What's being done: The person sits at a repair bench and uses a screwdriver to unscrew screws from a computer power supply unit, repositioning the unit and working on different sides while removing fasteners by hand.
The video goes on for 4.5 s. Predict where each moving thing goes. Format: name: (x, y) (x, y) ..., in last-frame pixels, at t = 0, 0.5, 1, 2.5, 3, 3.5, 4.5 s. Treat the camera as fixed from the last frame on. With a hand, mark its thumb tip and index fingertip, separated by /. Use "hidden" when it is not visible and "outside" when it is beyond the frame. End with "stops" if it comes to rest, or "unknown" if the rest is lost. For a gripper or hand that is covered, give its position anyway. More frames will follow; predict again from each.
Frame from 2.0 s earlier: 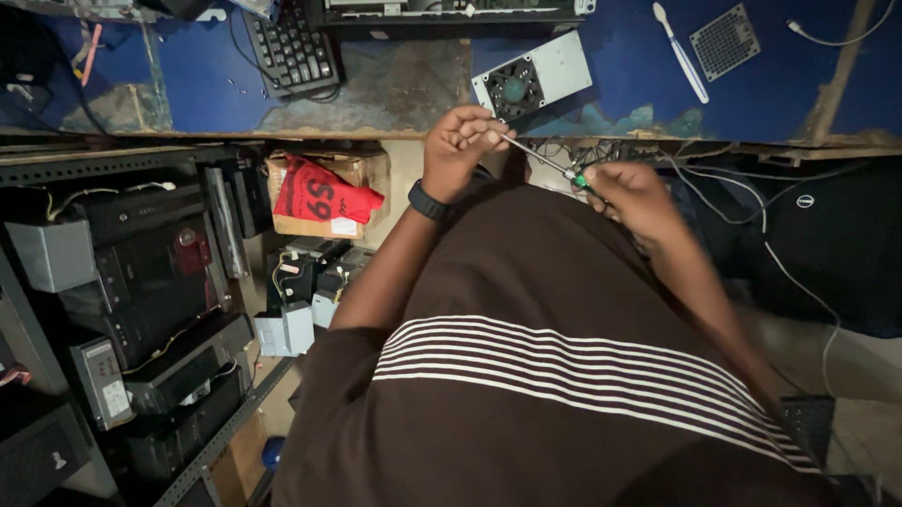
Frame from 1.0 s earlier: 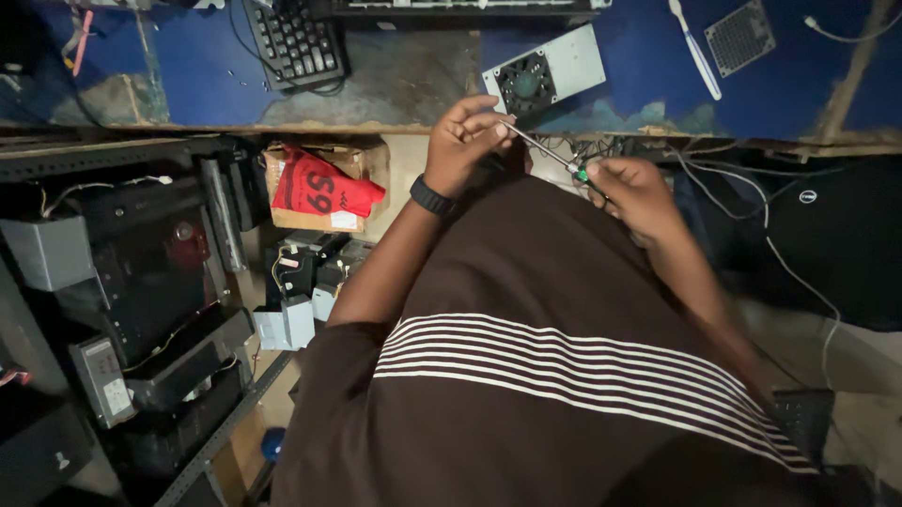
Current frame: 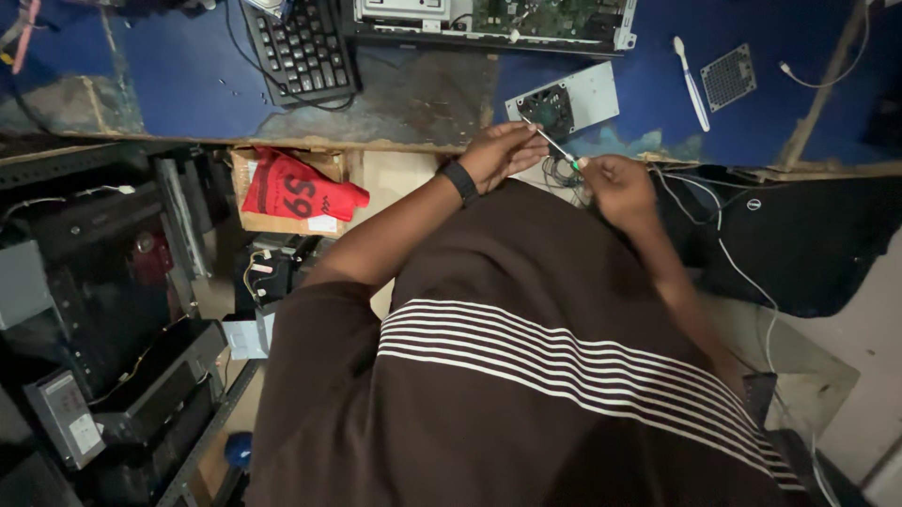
green-handled screwdriver: (569, 158) (560, 148) (556, 143) (544, 134) (523, 113) (542, 129) (576, 159)
left hand: (530, 128)/(541, 131) (526, 118)/(535, 122) (524, 117)/(533, 122) (513, 109)/(521, 108) (511, 114)/(513, 89) (517, 108)/(516, 88) (512, 102)/(510, 100)
right hand: (583, 163)/(584, 181) (562, 152)/(572, 156) (559, 147)/(570, 152) (546, 137)/(566, 135) (541, 131)/(532, 121) (531, 129)/(538, 122) (581, 164)/(592, 157)

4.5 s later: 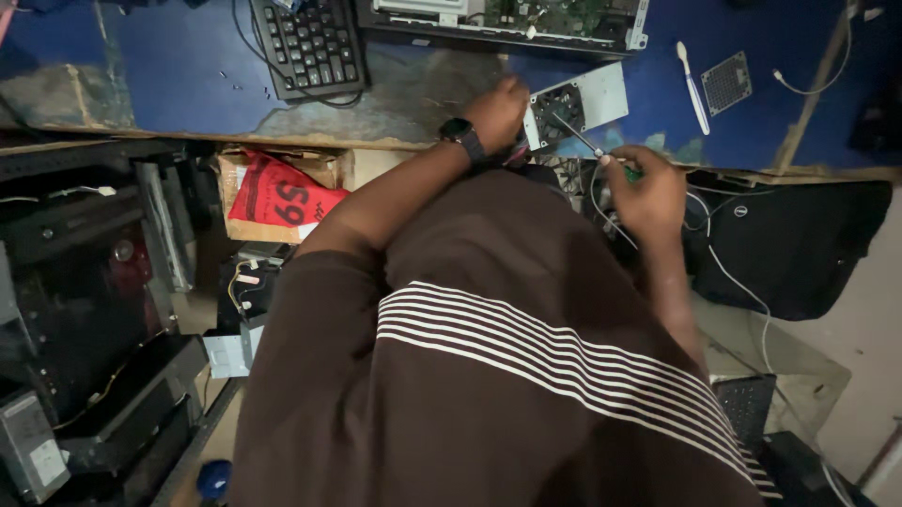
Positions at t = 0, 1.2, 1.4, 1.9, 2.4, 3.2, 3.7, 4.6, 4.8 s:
green-handled screwdriver: (599, 154) (579, 156) (577, 154) (569, 161) (561, 172) (568, 135) (549, 126) hidden hidden
grey power supply unit with fan: (575, 106) (575, 106) (575, 106) (575, 106) (575, 106) (566, 105) (566, 101) (553, 94) (553, 94)
left hand: (526, 100)/(523, 99) (507, 100)/(515, 100) (508, 101)/(518, 96) (506, 112)/(516, 103) (499, 128)/(506, 119) (515, 111)/(522, 106) (517, 111)/(525, 102) (514, 106)/(516, 96) (517, 105)/(517, 97)
right hand: (606, 159)/(615, 152) (588, 169)/(596, 156) (587, 166)/(593, 154) (585, 169)/(580, 166) (573, 178)/(573, 174) (566, 147)/(572, 132) (554, 139)/(566, 132) (545, 124)/(542, 113) (539, 117)/(545, 95)

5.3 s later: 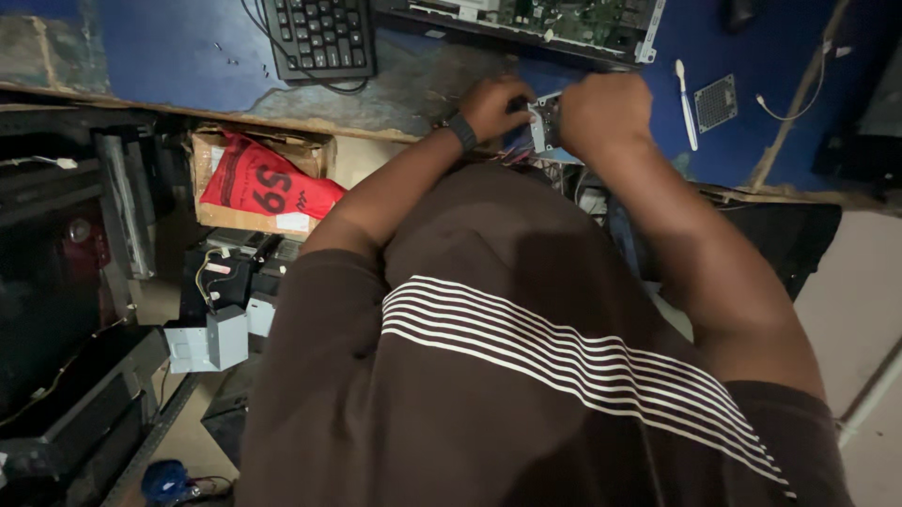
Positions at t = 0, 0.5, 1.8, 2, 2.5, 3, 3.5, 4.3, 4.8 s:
right hand: (573, 120)/(583, 115) (572, 129)/(583, 112) (574, 128)/(593, 114) (573, 131)/(588, 111) (580, 121)/(593, 111) (584, 123)/(592, 119) (580, 131)/(594, 131) (580, 129)/(592, 113) (580, 121)/(601, 116)

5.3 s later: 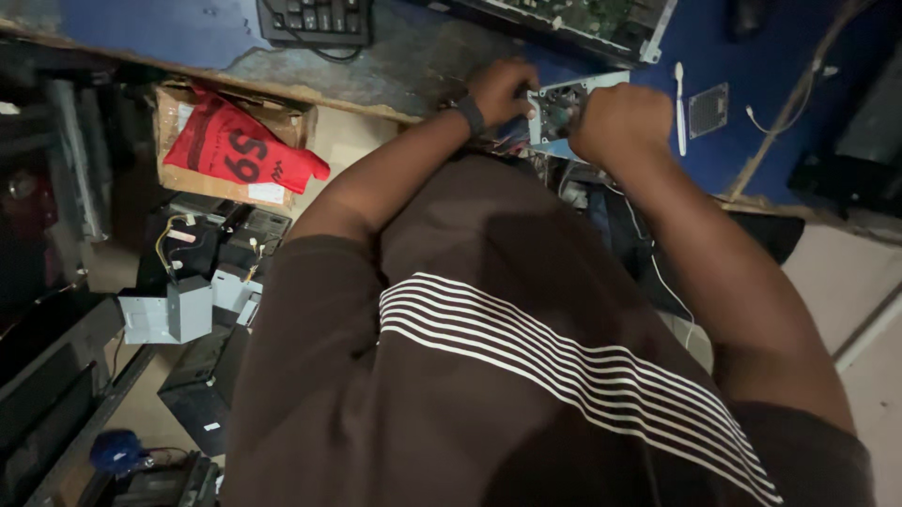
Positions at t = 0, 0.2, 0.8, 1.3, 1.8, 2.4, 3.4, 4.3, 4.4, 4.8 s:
green-handled screwdriver: (567, 115) (563, 115) (572, 104) (569, 111) hidden hidden (585, 107) (568, 111) stops
right hand: (581, 128)/(600, 124) (572, 133)/(590, 118) (578, 113)/(604, 110) (584, 124)/(600, 126) (584, 124)/(590, 118) (599, 118)/(602, 111) (590, 119)/(609, 110) (580, 118)/(595, 121) (577, 112)/(599, 124) (599, 114)/(600, 106)

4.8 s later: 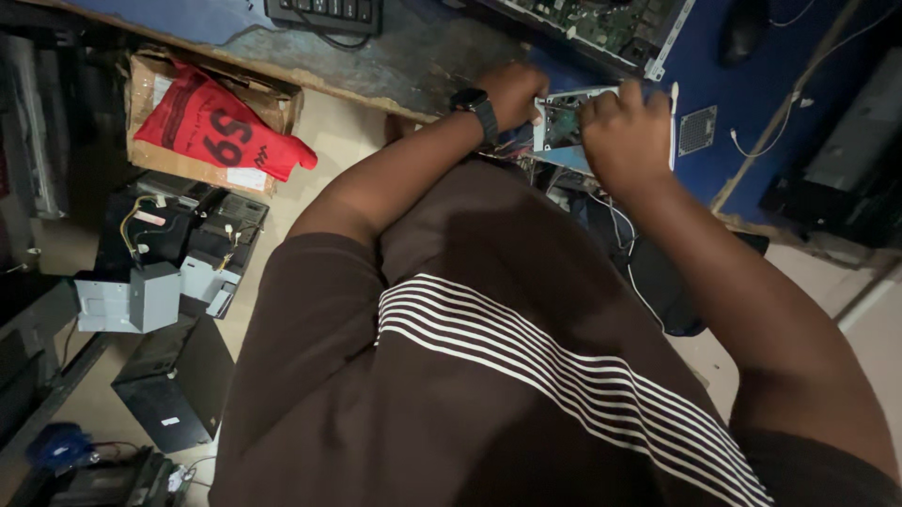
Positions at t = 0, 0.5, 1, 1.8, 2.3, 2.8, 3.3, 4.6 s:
green-handled screwdriver: (572, 120) (585, 126) (582, 126) (584, 121) (593, 121) (577, 122) (577, 122) (559, 116)
right hand: (597, 129)/(598, 121) (588, 136)/(600, 122) (587, 134)/(609, 136) (597, 130)/(604, 112) (597, 127)/(611, 113) (580, 124)/(605, 131) (580, 122)/(603, 134) (575, 137)/(588, 130)

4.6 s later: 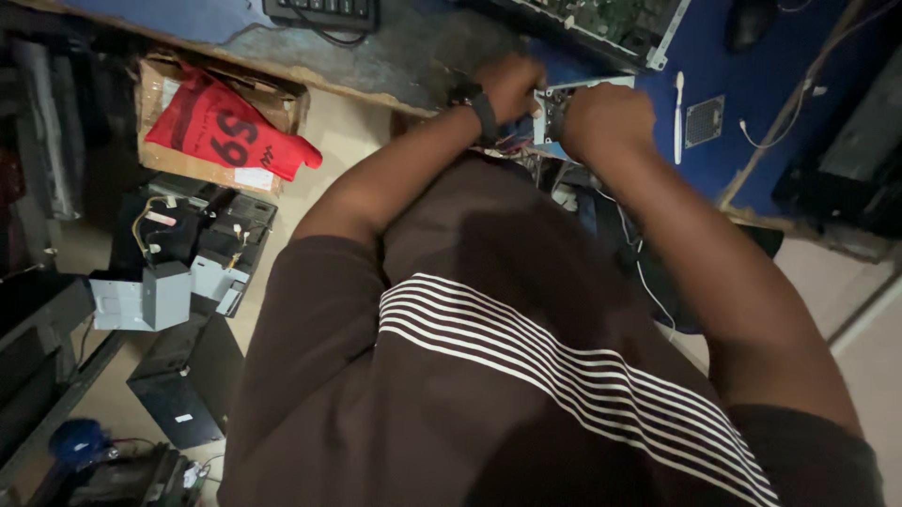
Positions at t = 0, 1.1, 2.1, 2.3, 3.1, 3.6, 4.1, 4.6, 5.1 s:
green-handled screwdriver: (560, 108) (580, 110) hidden hidden hidden (641, 186) (636, 213) (645, 224) (645, 228)
right hand: (576, 129)/(589, 122) (582, 123)/(606, 124) (568, 221)/(569, 234) (566, 228)/(566, 239) (585, 231)/(583, 240) (644, 200)/(633, 196) (640, 225)/(629, 218) (649, 235)/(633, 231) (650, 237)/(638, 232)

